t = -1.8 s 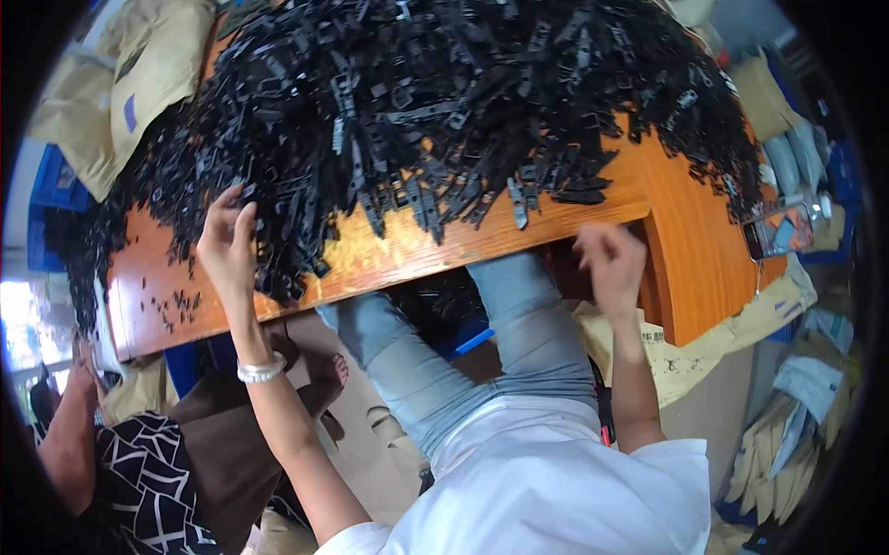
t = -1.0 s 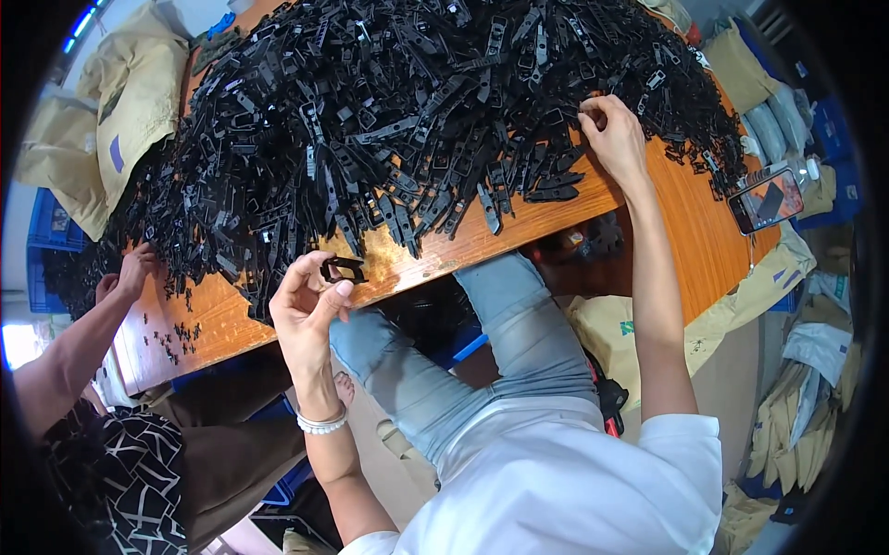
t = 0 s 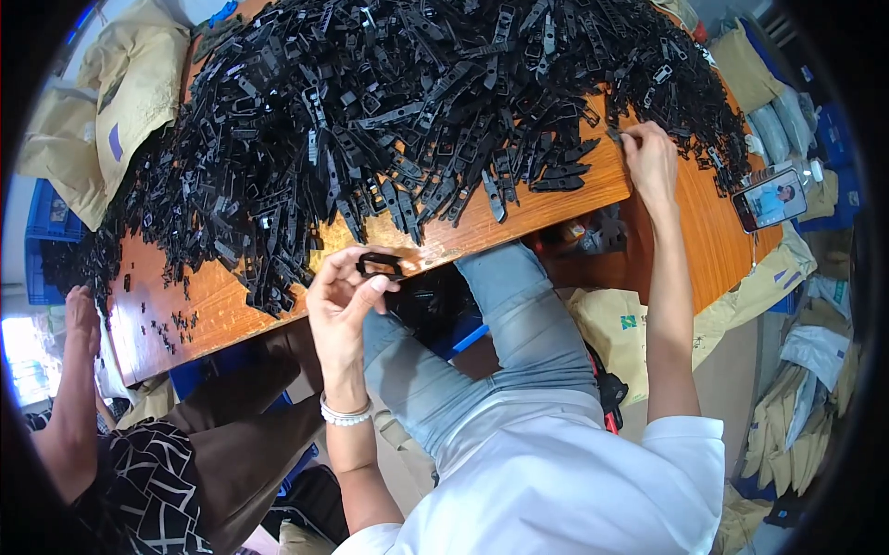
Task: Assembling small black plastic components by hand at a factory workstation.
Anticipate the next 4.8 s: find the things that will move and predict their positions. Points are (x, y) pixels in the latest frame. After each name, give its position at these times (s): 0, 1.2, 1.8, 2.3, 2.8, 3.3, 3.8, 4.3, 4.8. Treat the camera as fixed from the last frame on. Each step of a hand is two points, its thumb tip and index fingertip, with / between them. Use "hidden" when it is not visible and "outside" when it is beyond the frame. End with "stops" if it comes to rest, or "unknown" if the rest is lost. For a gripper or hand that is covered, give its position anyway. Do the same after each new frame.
black U-shaped plastic clip: (379, 265) (451, 273) (438, 281) (473, 280) (496, 279) (485, 290) (482, 291) (471, 300) (416, 285)
small black plastic insert: (615, 135) (456, 267) hidden hidden hidden hidden hidden hidden hidden
left hand: (382, 278)/(365, 247) (460, 296)/(445, 251) (435, 295)/(427, 255) (251, 201)/(250, 196) (224, 189)/(222, 185) (258, 208)/(257, 202) (256, 215)/(257, 207) (276, 245)/(270, 242) (331, 279)/(338, 266)
right hand: (626, 131)/(630, 128) (472, 259)/(455, 252) (469, 291)/(452, 269) (495, 280)/(493, 268) (515, 277)/(508, 274) (505, 288)/(501, 285) (500, 291)/(498, 288) (491, 298)/(489, 293) (445, 282)/(442, 272)

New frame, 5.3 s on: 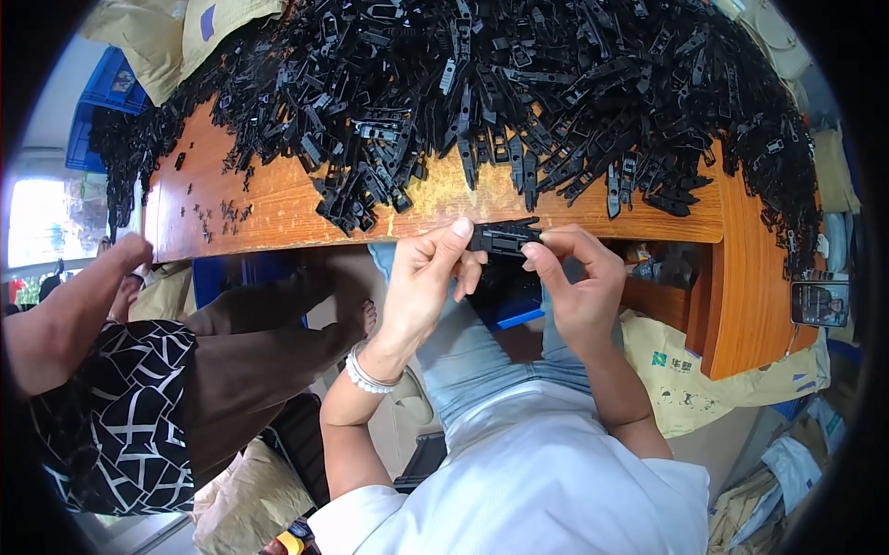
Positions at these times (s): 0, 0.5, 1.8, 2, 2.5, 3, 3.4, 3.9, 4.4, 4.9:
black U-shaped plastic clip: (507, 243) (494, 252) (526, 258) (508, 272) (526, 262) (515, 271) hidden hidden hidden hidden
long black plastic clip arm: (503, 226) (489, 245) (523, 256) (506, 275) (524, 265) (515, 274) hidden hidden hidden hidden
long black plastic clip arm: hidden hidden (414, 172) (470, 247) (512, 239) (513, 262) hidden hidden hidden hidden
left hand: (465, 221)/(482, 260) (509, 257)/(512, 263) (402, 181)/(402, 166) (477, 268)/(492, 235) (510, 271)/(510, 235) (520, 296)/(512, 254) (444, 217)/(436, 205) (358, 84)/(344, 86) (325, 86)/(316, 87) (364, 111)/(361, 84)
right hand: (530, 250)/(538, 249) (521, 255)/(518, 232) (552, 258)/(545, 237) (537, 265)/(529, 242) (536, 277)/(534, 250) (539, 278)/(537, 240) (544, 278)/(532, 263) (558, 289)/(551, 278) (745, 201)/(743, 195) (739, 206)/(746, 204)

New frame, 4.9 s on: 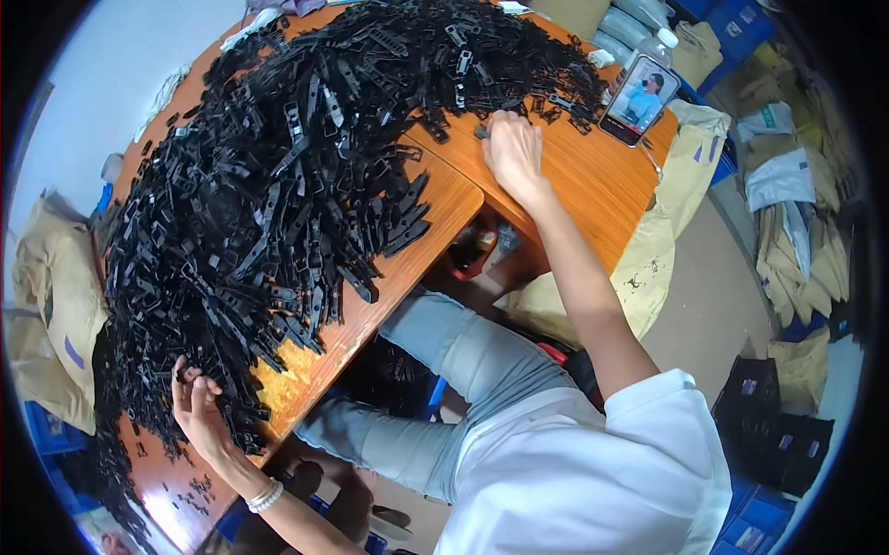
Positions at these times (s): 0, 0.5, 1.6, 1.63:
black U-shaped plastic clip: (193, 376) (327, 366) (376, 331) (376, 332)
small black plastic insert: (482, 132) (382, 287) hidden hidden
left hand: (194, 374)/(180, 354) (339, 378)/(310, 357) (250, 383)/(243, 386) (250, 383)/(243, 386)
right hand: (494, 137)/(497, 127) (389, 298)/(393, 279) (391, 320)/(389, 321) (391, 321)/(389, 321)

